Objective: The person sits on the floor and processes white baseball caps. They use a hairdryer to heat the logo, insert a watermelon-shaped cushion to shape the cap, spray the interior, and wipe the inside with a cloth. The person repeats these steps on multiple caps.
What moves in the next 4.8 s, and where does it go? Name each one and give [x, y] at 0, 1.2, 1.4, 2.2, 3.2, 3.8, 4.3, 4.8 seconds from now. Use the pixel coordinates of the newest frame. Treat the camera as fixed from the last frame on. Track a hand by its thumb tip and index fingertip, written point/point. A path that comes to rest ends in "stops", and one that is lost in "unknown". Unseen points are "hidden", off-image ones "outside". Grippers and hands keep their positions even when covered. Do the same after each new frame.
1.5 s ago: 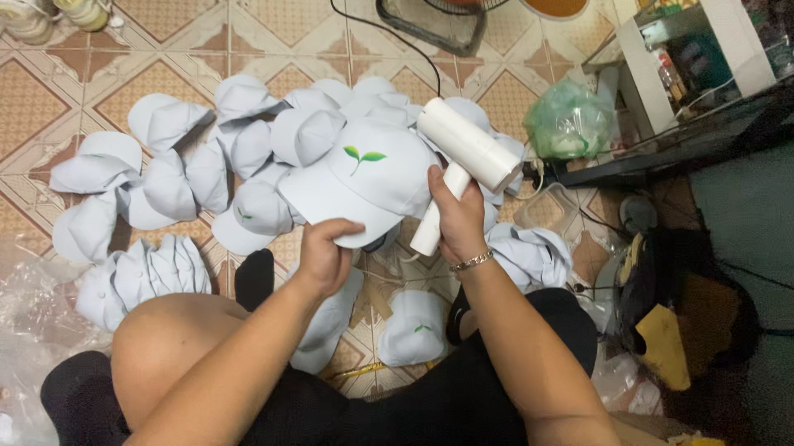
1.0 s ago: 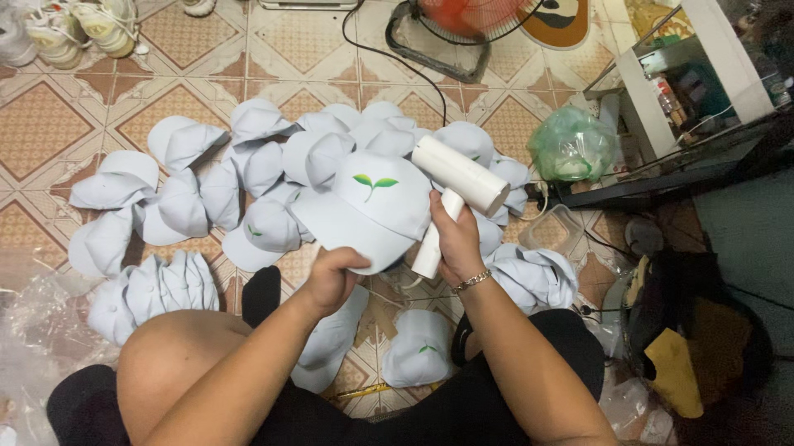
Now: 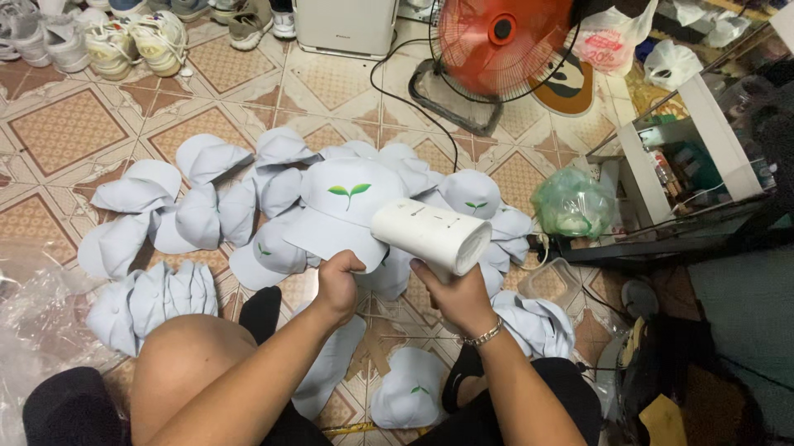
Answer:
white handheld hairdryer: [432, 238] [441, 233] [435, 237] [432, 238] [429, 241] [439, 239] [452, 229] [436, 241]
left hand: [358, 264]/[367, 265] [352, 267]/[358, 272] [351, 266]/[360, 265] [349, 265]/[356, 264] [363, 274]/[368, 276] [362, 272]/[367, 277] [356, 269]/[359, 277] [349, 262]/[350, 273]
right hand: [415, 264]/[423, 251] [423, 268]/[430, 260] [420, 270]/[429, 248] [423, 272]/[431, 254] [410, 271]/[417, 271] [424, 263]/[430, 264] [433, 265]/[439, 264] [428, 274]/[438, 246]

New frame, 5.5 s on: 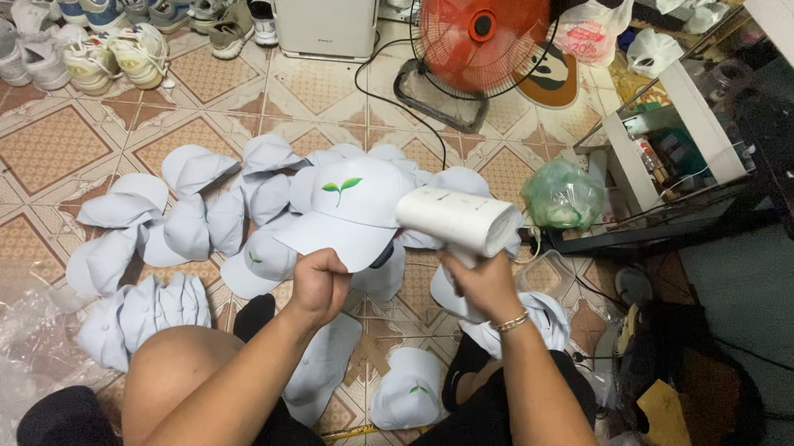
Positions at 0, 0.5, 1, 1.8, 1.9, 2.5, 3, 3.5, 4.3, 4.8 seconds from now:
white cap with green sprout logo: [347, 209] [341, 211] [346, 210] [341, 211] [342, 210] [338, 207] [347, 215] [360, 214] [406, 248] [356, 209]
white handheld hairdryer: [457, 223] [429, 242] [447, 224] [420, 250] [430, 240] [425, 243] [448, 227] [561, 204] [514, 212] [466, 220]
left hand: [340, 268]/[345, 245] [347, 279]/[344, 286] [351, 279]/[352, 288] [346, 279]/[343, 291] [346, 279]/[344, 289] [343, 278]/[341, 289] [352, 283]/[355, 284] [349, 285]/[346, 296] [366, 273]/[386, 258] [366, 251]/[368, 228]
right hand: [441, 258]/[451, 250] [418, 268]/[431, 243] [429, 265]/[437, 256] [416, 272]/[423, 245] [415, 270]/[420, 245] [418, 270]/[425, 242] [431, 268]/[438, 258] [510, 217]/[514, 218] [480, 225]/[478, 219] [444, 249]/[448, 238]

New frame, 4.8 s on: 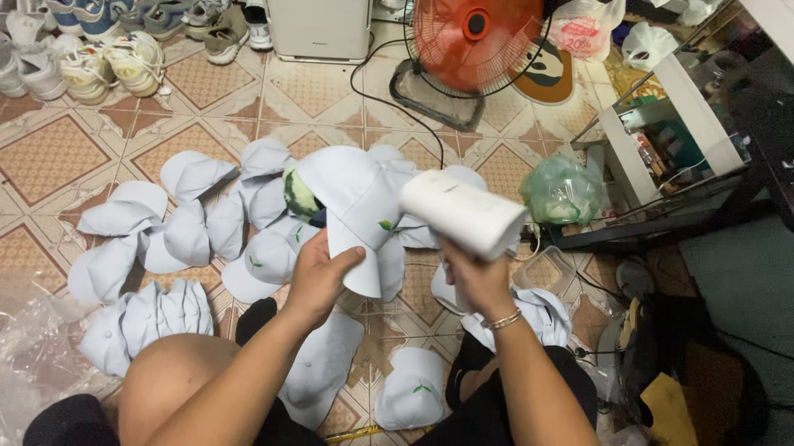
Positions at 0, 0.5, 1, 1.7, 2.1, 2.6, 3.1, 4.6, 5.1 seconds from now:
white cap with green sprout logo: [351, 208] [344, 204] [346, 210] [358, 213] [378, 211] [373, 213] [354, 217] [416, 230] [409, 228]
white handheld hairdryer: [463, 216] [428, 231] [429, 230] [447, 222] [475, 211] [462, 233] [439, 223] [515, 197] [505, 202]
watermelon plush cushion: [300, 193] [295, 201] [302, 207] [311, 195] [328, 183] [329, 183] [307, 212] [400, 176] [385, 167]
left hand: [362, 250]/[364, 227] [368, 259]/[371, 239] [370, 265]/[372, 239] [367, 268]/[369, 237] [365, 273]/[371, 239] [362, 275]/[368, 241] [371, 273]/[374, 249] [379, 289]/[387, 256] [321, 252]/[348, 202]
right hand: [441, 246]/[445, 234] [416, 265]/[421, 254] [417, 262]/[419, 247] [437, 254]/[446, 254] [463, 250]/[462, 244] [463, 264]/[464, 248] [424, 258]/[426, 248] [499, 223]/[473, 205] [480, 219]/[461, 209]

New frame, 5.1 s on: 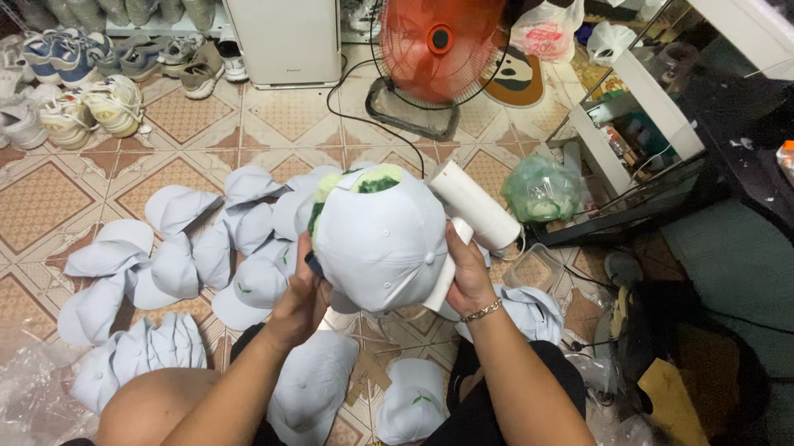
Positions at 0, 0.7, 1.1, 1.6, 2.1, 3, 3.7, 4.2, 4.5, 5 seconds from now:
white cap with green sprout logo: [381, 244] [320, 250] [314, 245] [311, 236] [321, 242] [316, 242] [328, 263] [305, 240] [285, 246] [304, 257]
white handheld hairdryer: [473, 209] [395, 247] [389, 250] [380, 263] [403, 239] [382, 273] [407, 253] [417, 247] [408, 314] [413, 336]
watermelon plush cushion: [351, 187] [259, 236] [259, 234] [264, 235] [266, 236] [262, 240] [272, 234] [228, 233] [203, 249] [233, 253]
left hand: [292, 277]/[319, 224] [287, 239]/[264, 225] [291, 240]/[263, 230] [294, 243]/[268, 236] [297, 245]/[265, 235] [293, 244]/[270, 232] [301, 250]/[289, 229] [253, 234]/[251, 217] [228, 241]/[225, 227] [257, 244]/[261, 234]
right hand: [450, 228]/[432, 220] [394, 279]/[400, 264] [390, 284]/[396, 262] [388, 292]/[392, 265] [401, 277]/[409, 267] [396, 301]/[396, 274] [411, 288]/[419, 272] [419, 272]/[418, 271] [424, 329]/[428, 327] [417, 360]/[429, 347]

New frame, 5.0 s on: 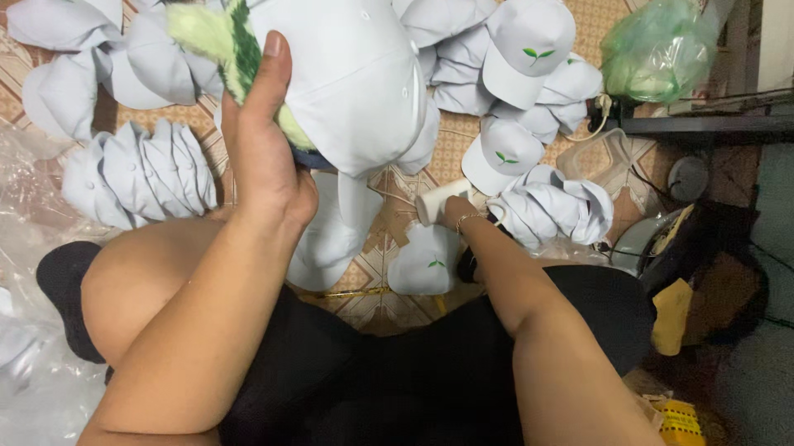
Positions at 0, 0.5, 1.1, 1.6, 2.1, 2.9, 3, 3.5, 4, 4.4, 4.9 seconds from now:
white cap with green sprout logo: [350, 87] [381, 120] [385, 119] [353, 79] [394, 300] [444, 425] [413, 300] [482, 358] [387, 399] [742, 277] [376, 242]
watermelon plush cushion: [230, 50] [322, 129] [327, 116] [275, 94] [218, 320] [427, 432] outside outside outside stops
white cap with green sprout logo: [423, 260] [428, 256] [404, 249] [338, 228] stops
brown patterned and green cloth: hidden hidden hidden hidden hidden hidden hidden [408, 226] [391, 266] [378, 295] [388, 210]
left hand: [275, 43]/[278, 22] [301, 68]/[324, 52] [307, 54]/[332, 39] [246, 6]/outside [277, 361]/[248, 243] outside outside [265, 406]/[263, 348] [415, 391]/[420, 360] [373, 416]/[360, 373] [352, 359]/[333, 316]
right hand: [433, 222]/[448, 211] [446, 249]/[452, 242] [429, 243]/[427, 226] [409, 222]/[431, 192] outside/[565, 353] [478, 364]/[491, 318] [505, 373]/[513, 326] [545, 376]/[566, 343] outside [648, 379]/[690, 406] [464, 359]/[484, 320]

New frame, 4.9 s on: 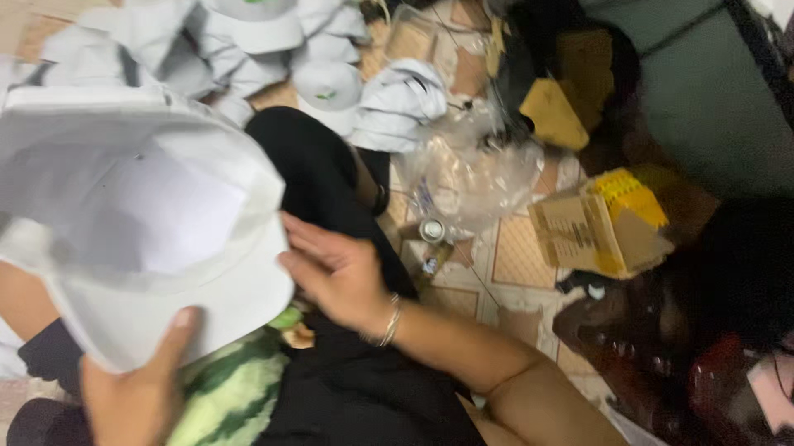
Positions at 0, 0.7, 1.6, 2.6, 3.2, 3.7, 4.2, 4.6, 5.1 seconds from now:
white cap with green sprout logo: [143, 223] [159, 274] outside [92, 90] [186, 89] outside outside [131, 121] [106, 118]
watermelon plush cushion: [230, 394] [230, 394] [288, 243] hidden hidden hidden hidden hidden hidden
small spray can: [432, 232] [432, 232] [432, 232] [432, 232] [432, 232] [432, 232] [432, 232] [432, 232] [415, 218]
left hand: [188, 320]/[165, 301] [139, 334]/[130, 331] outside [159, 148]/[141, 145] [189, 131]/[167, 113] [55, 158]/[28, 151] [38, 169]/[8, 168] [113, 153]/[118, 149] [135, 164]/[111, 144]
right hand: [289, 264]/[286, 224] [470, 222]/[474, 215] [260, 254]/[287, 194] [279, 279]/[282, 262] [202, 234]/[191, 214] [323, 151]/[323, 141] [340, 136]/[342, 120] [490, 204]/[494, 198] [403, 227]/[429, 208]

